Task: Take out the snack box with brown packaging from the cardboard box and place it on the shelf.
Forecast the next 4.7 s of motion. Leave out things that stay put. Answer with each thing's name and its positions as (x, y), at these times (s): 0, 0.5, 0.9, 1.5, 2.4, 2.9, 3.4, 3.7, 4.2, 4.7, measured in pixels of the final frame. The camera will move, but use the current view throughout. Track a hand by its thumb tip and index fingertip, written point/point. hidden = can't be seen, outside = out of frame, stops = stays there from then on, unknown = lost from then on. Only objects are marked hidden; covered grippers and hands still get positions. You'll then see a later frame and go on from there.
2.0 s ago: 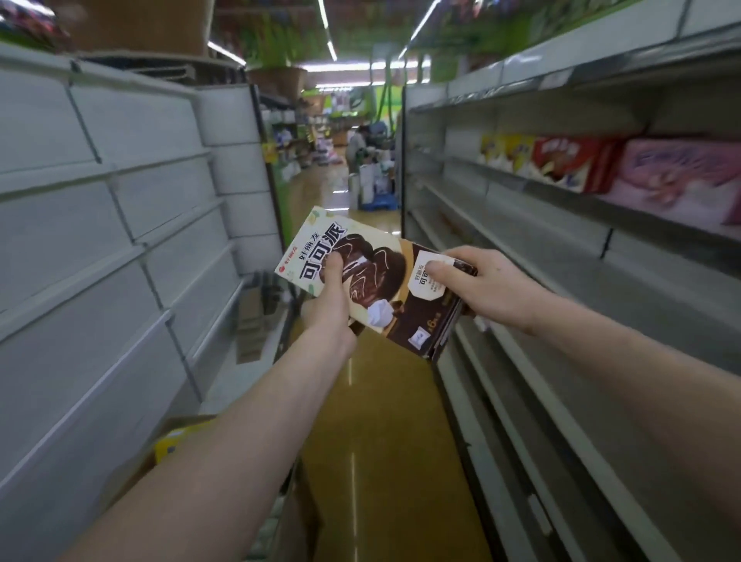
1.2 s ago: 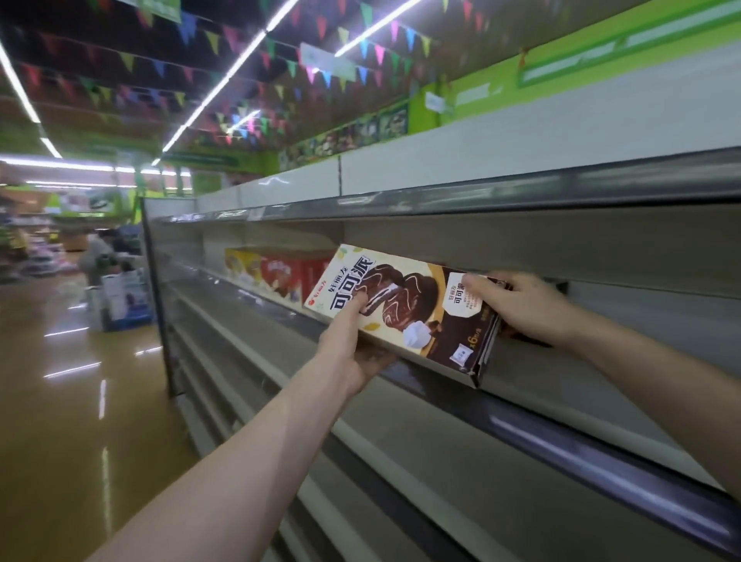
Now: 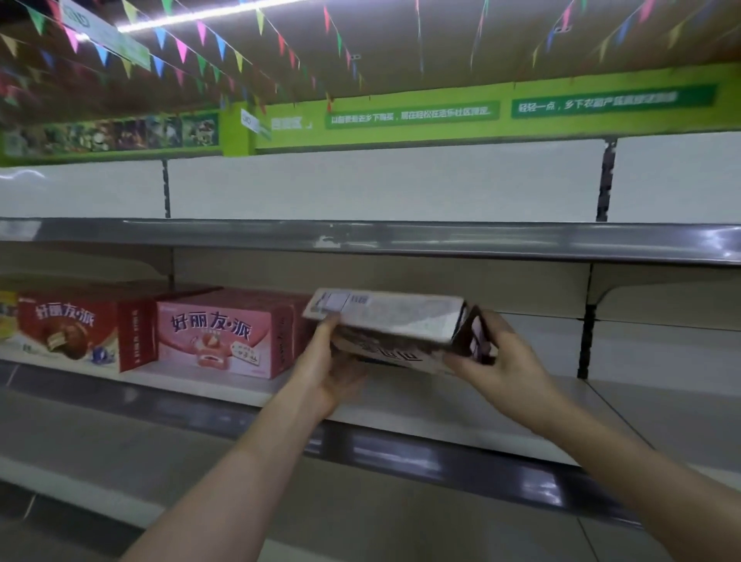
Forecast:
brown and cream cocoa pie box: (396, 328) (392, 339) (395, 364) (410, 326) (376, 343) stops
left hand: (346, 316)/(354, 332) (351, 331)/(353, 337) (372, 330)/(382, 348) (347, 347)/(345, 346) (349, 349)/(321, 301) (354, 345)/(340, 299) (342, 355)/(333, 305) (322, 354)/(313, 347) outside unknown
right hand: (445, 353)/(451, 318) (442, 353)/(436, 357) (449, 296)/(431, 339) (458, 306)/(460, 312) (405, 364)/(433, 337) (400, 368)/(386, 334) (387, 363)/(380, 348) (356, 372)/(341, 353) outside unknown

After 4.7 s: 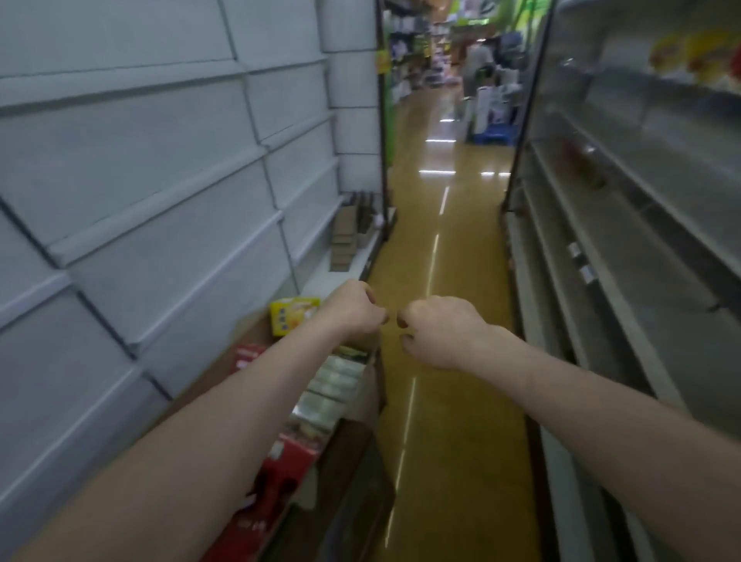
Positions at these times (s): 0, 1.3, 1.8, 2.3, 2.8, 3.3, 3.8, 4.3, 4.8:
brown and cream cocoa pie box: hidden (151, 492) (202, 443) (338, 333) (576, 197) outside outside outside outside
left hand: (388, 308)/(376, 300) (163, 496)/(163, 500) (187, 437)/(208, 469) (325, 311)/(335, 332) (562, 169)/(555, 194) outside outside outside outside
right hand: (400, 328)/(400, 318) (193, 522)/(192, 461) (220, 414)/(237, 407) (376, 305)/(391, 317) (679, 163)/(671, 186) outside outside outside outside

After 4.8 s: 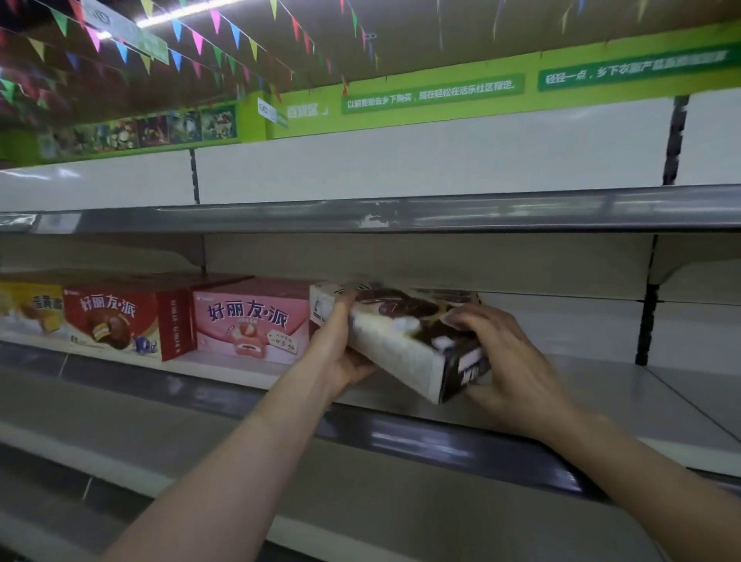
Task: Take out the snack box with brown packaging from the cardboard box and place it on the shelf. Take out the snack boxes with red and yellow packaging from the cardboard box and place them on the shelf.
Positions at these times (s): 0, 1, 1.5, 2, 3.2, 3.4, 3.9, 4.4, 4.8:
brown and cream cocoa pie box: (399, 336) (443, 339) (437, 344) (412, 337) (399, 337) (397, 336) (398, 334) (407, 337) (407, 337)
left hand: (365, 289)/(377, 311) (378, 303)/(387, 320) (387, 300)/(410, 326) (382, 331)/(368, 335) (400, 352)/(386, 294) (402, 353)/(387, 297) (387, 349)/(379, 317) (347, 360)/(343, 355) outside
right hand: (451, 376)/(449, 316) (520, 318)/(504, 331) (446, 321)/(441, 337) (474, 341)/(473, 309) (452, 371)/(448, 341) (457, 361)/(455, 339) (430, 361)/(423, 348) (411, 369)/(397, 366) outside

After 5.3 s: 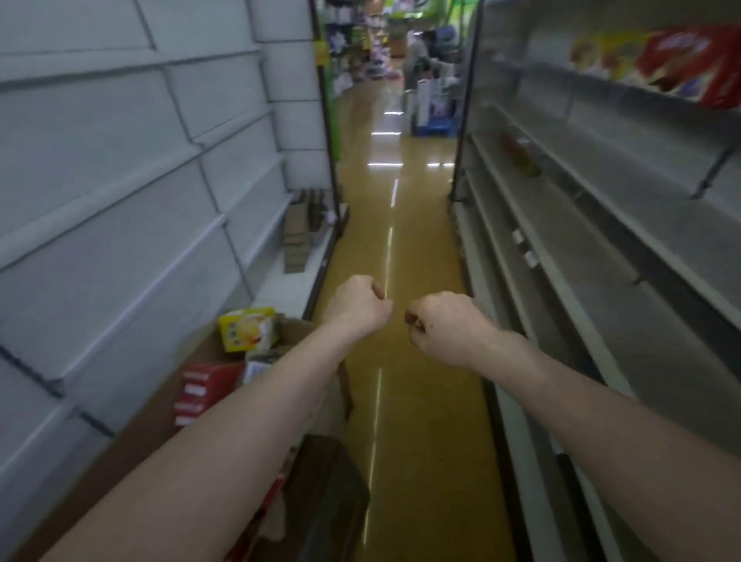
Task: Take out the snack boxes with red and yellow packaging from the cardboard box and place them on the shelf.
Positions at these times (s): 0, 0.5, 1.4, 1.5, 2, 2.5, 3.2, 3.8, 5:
small red and yellow choco pie box: hidden (217, 486) (230, 488) (223, 490) (219, 421) (223, 415) (224, 394) (309, 298) hidden
small red and yellow choco pie box: (212, 380) (212, 380) (212, 380) (212, 380) (212, 380) (210, 382) (203, 358) (290, 322) outside
left hand: (390, 296)/(386, 294) (199, 410)/(195, 410) (237, 457)/(234, 470) (225, 458)/(226, 469) (201, 411)/(211, 421) (217, 402)/(216, 363) (209, 358)/(188, 353) (280, 300)/(284, 313) unknown
right hand: (409, 321)/(412, 327) (242, 415)/(249, 419) (238, 491)/(239, 461) (232, 479)/(238, 469) (228, 417)/(255, 410) (229, 417)/(259, 398) (246, 384)/(265, 381) (345, 285)/(366, 291) unknown

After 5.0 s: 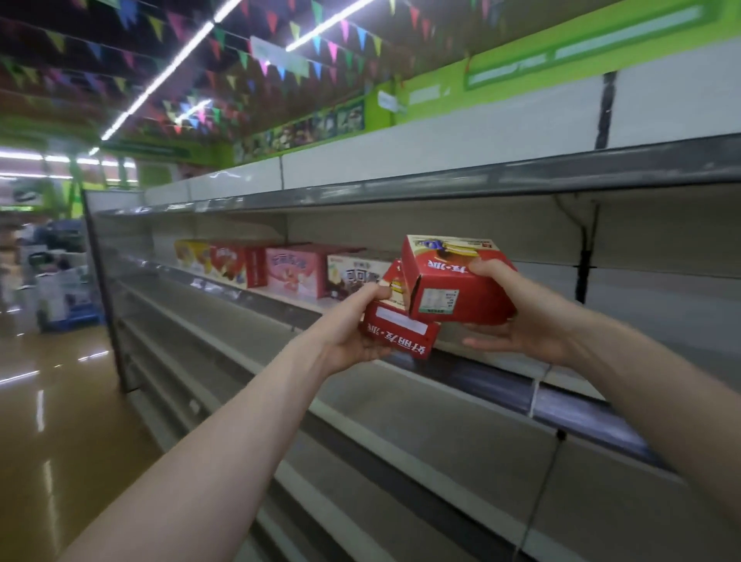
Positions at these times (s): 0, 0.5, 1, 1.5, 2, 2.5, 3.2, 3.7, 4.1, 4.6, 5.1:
small red and yellow choco pie box: (457, 279) (521, 282) (508, 278) (505, 288) (493, 302) (494, 301) (504, 284) stops
small red and yellow choco pie box: (401, 319) (471, 330) (468, 335) (468, 335) (468, 335) (468, 335) (471, 307) (473, 311) (473, 286) (483, 279) (467, 299)
left hand: (394, 296)/(395, 307) (447, 294)/(450, 306) (456, 255)/(467, 272) (468, 280)/(471, 282) (465, 288)/(462, 288) (464, 287)/(464, 284) (458, 272)/(454, 291) (458, 285)/(457, 294) (456, 241)/(478, 264) (470, 260)/(479, 272) (448, 299)/(457, 291)
right hand: (464, 269)/(464, 282) (513, 245)/(521, 264) (478, 242)/(484, 259) (492, 263)/(513, 250) (487, 287)/(497, 269) (491, 273)/(507, 253) (458, 301)/(477, 278) (460, 305)/(480, 282) (481, 267)/(476, 285) (494, 256)/(480, 275) (480, 303)/(496, 279)

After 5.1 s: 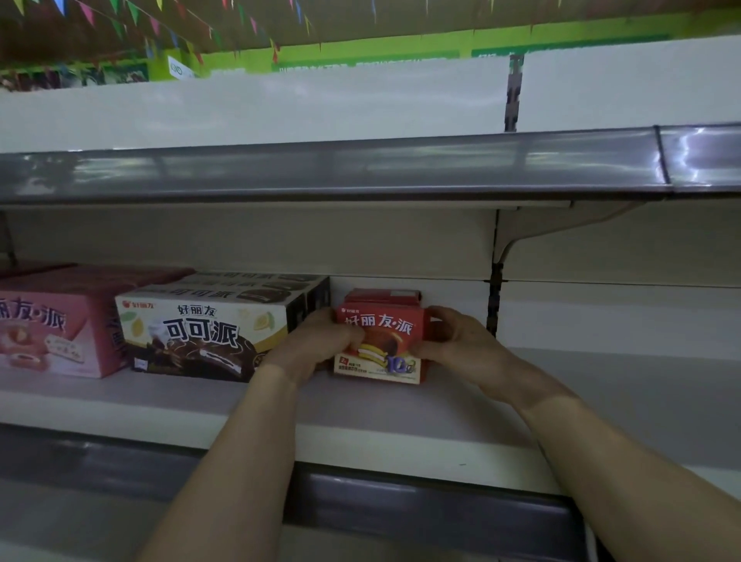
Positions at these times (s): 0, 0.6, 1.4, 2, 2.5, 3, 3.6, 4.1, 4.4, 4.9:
small red and yellow choco pie box: (380, 342) (381, 339) (380, 335) (373, 335) (409, 367) hidden hidden hidden hidden hidden
left hand: (354, 347)/(360, 331) (364, 350)/(332, 283) (357, 332)/(355, 285) (345, 334)/(351, 296) (241, 457)/(237, 423) unknown
right hand: (408, 351)/(414, 310) (394, 364)/(391, 346) (380, 355)/(397, 281) (383, 340)/(370, 298) (306, 466)/(294, 438) unknown

